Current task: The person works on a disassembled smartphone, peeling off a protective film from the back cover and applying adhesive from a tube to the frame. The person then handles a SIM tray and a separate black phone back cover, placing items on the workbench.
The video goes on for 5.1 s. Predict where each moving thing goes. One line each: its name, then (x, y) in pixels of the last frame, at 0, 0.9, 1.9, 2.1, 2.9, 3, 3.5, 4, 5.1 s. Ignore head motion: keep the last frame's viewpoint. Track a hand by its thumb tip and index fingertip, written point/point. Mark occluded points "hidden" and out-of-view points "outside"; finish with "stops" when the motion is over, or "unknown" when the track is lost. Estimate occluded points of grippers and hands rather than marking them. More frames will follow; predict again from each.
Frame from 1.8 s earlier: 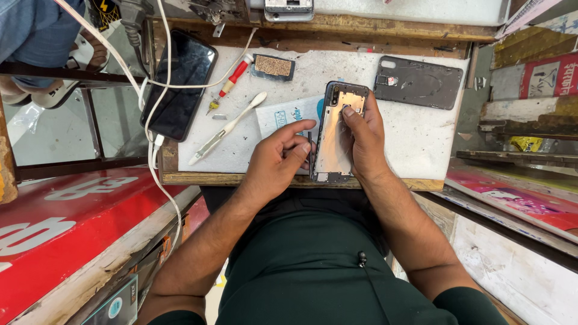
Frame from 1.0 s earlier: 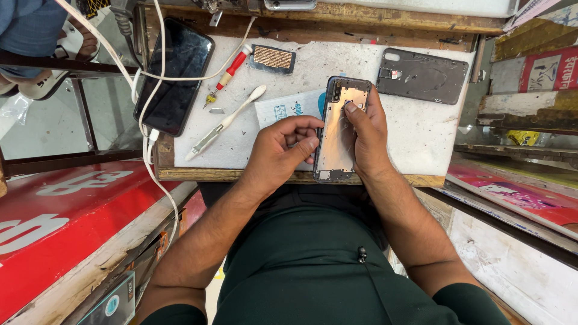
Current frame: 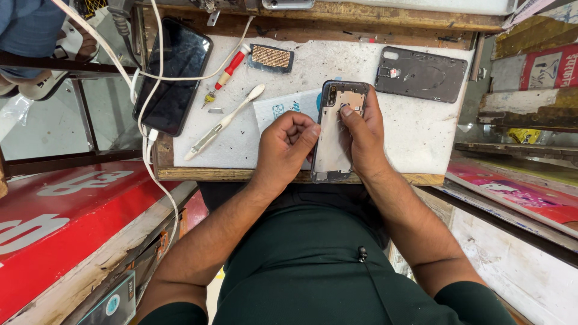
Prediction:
smartphone with back cover removed: (339, 132) (307, 148) (304, 149) (300, 148) (299, 148) (300, 147) (300, 146) (302, 143) (308, 133)
left hand: (317, 129)/(317, 129) (299, 139)/(307, 126) (303, 139)/(310, 123) (299, 133)/(308, 119) (296, 135)/(303, 120) (295, 135)/(303, 120) (297, 131)/(304, 117) (296, 132)/(300, 115) (298, 124)/(303, 107)
right hand: (346, 109)/(347, 86) (354, 131)/(340, 113) (344, 119)/(346, 119) (343, 127)/(339, 117) (347, 130)/(338, 117) (349, 132)/(337, 116) (344, 125)/(337, 114) (346, 130)/(344, 113) (363, 132)/(376, 90)

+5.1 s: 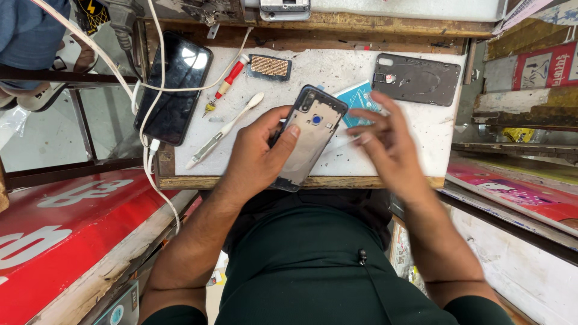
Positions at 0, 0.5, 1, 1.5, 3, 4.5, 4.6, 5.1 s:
smartphone with back cover removed: (307, 139) (335, 122) (336, 120) (345, 126) (316, 133) stops
thin black plastic strip: hidden (307, 150) (301, 138) (311, 116) (269, 103) (283, 107) stops
black and yellow glue tube: hidden hidden hidden hidden hidden hidden outside (291, 158)
left hand: (298, 130)/(301, 113) (297, 136)/(300, 106) (322, 152)/(300, 98) (325, 133)/(316, 77) (287, 128)/(282, 119) (272, 136)/(274, 126) (274, 143)/(276, 133) (283, 159)/(293, 148)
right hand: (362, 136)/(373, 94) (343, 129)/(334, 97) (339, 134)/(340, 98) (380, 109)/(393, 73) (334, 127)/(339, 96) unknown

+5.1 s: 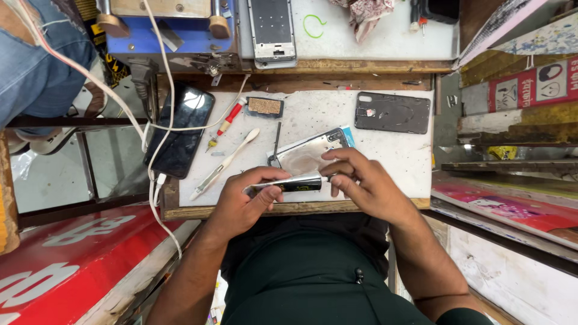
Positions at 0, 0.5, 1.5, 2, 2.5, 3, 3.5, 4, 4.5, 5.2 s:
smartphone with back cover removed: (310, 157) (310, 157) (310, 157) (306, 162) (321, 174) (318, 165) (315, 164) (311, 164) stops
thin black plastic strip: (277, 139) (277, 139) (274, 118) (262, 104) stops
black and yellow glue tube: (287, 185) (231, 173) (295, 173) (203, 206) (236, 178) (212, 201) (240, 173) (288, 182) (292, 179) (287, 180)
small black glue cap: (335, 180) hidden hidden (333, 109) stops
left hand: (280, 186)/(288, 176) (186, 157)/(208, 165) (265, 161)/(277, 160) (179, 165)/(207, 183) (215, 179)/(225, 166) (183, 184)/(215, 169) (222, 188)/(216, 163) (265, 188)/(285, 173) (270, 180)/(286, 171) (263, 180)/(282, 171)
right hand: (333, 182)/(327, 171) (324, 122)/(320, 113) (279, 123)/(271, 111) (334, 171)/(320, 131) (337, 174)/(337, 158) (328, 171)/(334, 158) (325, 172)/(330, 158) (319, 172)/(323, 159) (314, 175)/(317, 161) (315, 174)/(318, 160)

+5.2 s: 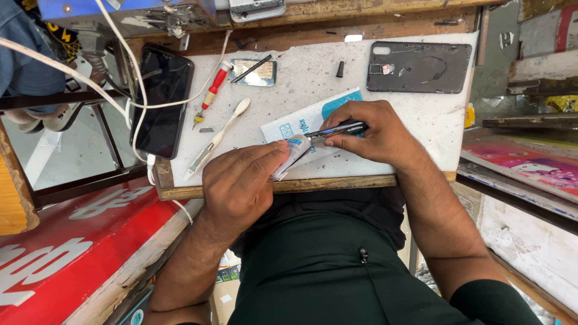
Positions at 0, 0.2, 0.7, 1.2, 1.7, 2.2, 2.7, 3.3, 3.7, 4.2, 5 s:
smartphone with back cover removed: (317, 135) (319, 134) (320, 132) (321, 132) (322, 131) (324, 130) (325, 131) (323, 137) (320, 138) (324, 132) (326, 150)
thin black plastic strip: (252, 69) (252, 69) (252, 69) (252, 69) (252, 69) (252, 69) (252, 69) (252, 69) (261, 63) (259, 64) (313, 117)
black and yellow glue tube: (289, 156) (283, 157) (284, 157) (263, 160) (260, 162) (260, 160) (284, 153) (282, 101) stops
left hand: (263, 156)/(282, 147) (257, 159)/(276, 148) (256, 158)/(276, 148) (239, 161)/(253, 151) (235, 162)/(250, 151) (233, 164)/(246, 152) (257, 157)/(273, 144) (273, 88)/(264, 81) (253, 70)/(247, 69) (255, 74)/(251, 71) (308, 135)/(311, 122)
right hand: (327, 145)/(329, 129) (328, 144)/(331, 128) (330, 143)/(334, 126) (331, 141)/(335, 124) (334, 141)/(337, 123) (337, 139)/(340, 123) (337, 141)/(341, 123) (337, 140)/(339, 127) (331, 142)/(333, 128) (337, 126)/(341, 105) (324, 117)/(324, 112)

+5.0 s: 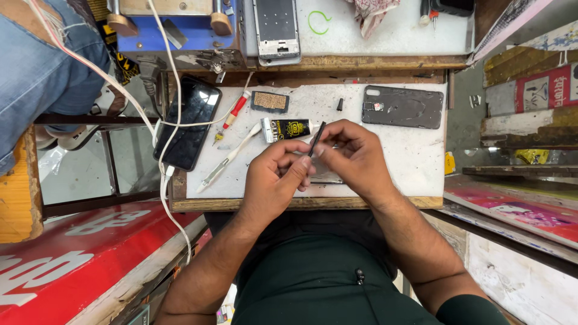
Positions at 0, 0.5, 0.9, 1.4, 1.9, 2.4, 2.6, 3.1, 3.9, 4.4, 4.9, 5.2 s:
thin black plastic strip: (316, 140) (318, 147) (316, 146) (315, 144) (315, 144) (316, 143) (319, 147) (322, 148) (334, 148) (321, 155) (307, 137) (303, 141)
left hand: (308, 161)/(311, 151) (306, 164)/(314, 161) (303, 164)/(311, 162) (301, 163)/(310, 161) (301, 161)/(309, 159) (303, 162)/(311, 160) (305, 165)/(314, 163) (310, 167)/(319, 162) (320, 166)/(327, 163) (302, 157)/(312, 151) (311, 157)/(313, 152) (310, 157)/(314, 153)
right hand: (322, 147)/(322, 143) (322, 151)/(317, 139) (322, 151)/(316, 140) (321, 151)/(316, 141) (320, 148)/(314, 142) (325, 141)/(316, 141) (333, 128)/(317, 140) (338, 132)/(324, 139) (363, 112)/(356, 123) (339, 147)/(334, 157) (325, 154)/(316, 167) (321, 160)/(313, 172)

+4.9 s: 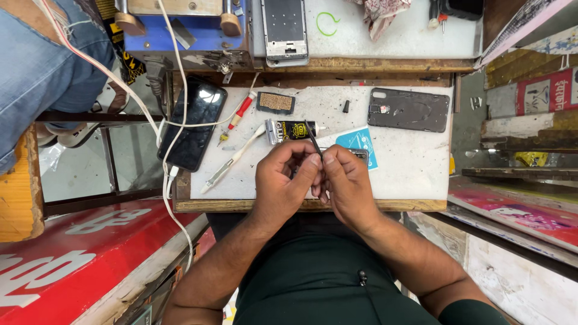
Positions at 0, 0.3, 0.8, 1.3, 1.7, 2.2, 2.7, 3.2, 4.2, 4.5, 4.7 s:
thin black plastic strip: (313, 140) (311, 144) (316, 139) (314, 138) (319, 138) (317, 142) (319, 148) (318, 146) (323, 150) stops
left hand: (316, 159)/(317, 154) (314, 159)/(318, 155) (315, 154)/(318, 156) (314, 150)/(320, 149) (314, 152)/(323, 147) (315, 150)/(322, 144) (320, 161)/(324, 152) (314, 151)/(319, 154) (307, 139)/(322, 147) (321, 156)/(324, 149) (319, 157)/(325, 141)
right hand: (330, 156)/(320, 169) (325, 162)/(317, 173) (327, 159)/(320, 171) (325, 161)/(316, 174) (329, 162)/(321, 174) (328, 161)/(321, 170) (333, 157)/(327, 169) (328, 163)/(322, 175) (329, 168)/(323, 180) (328, 167)/(326, 179) (333, 169)/(329, 182)

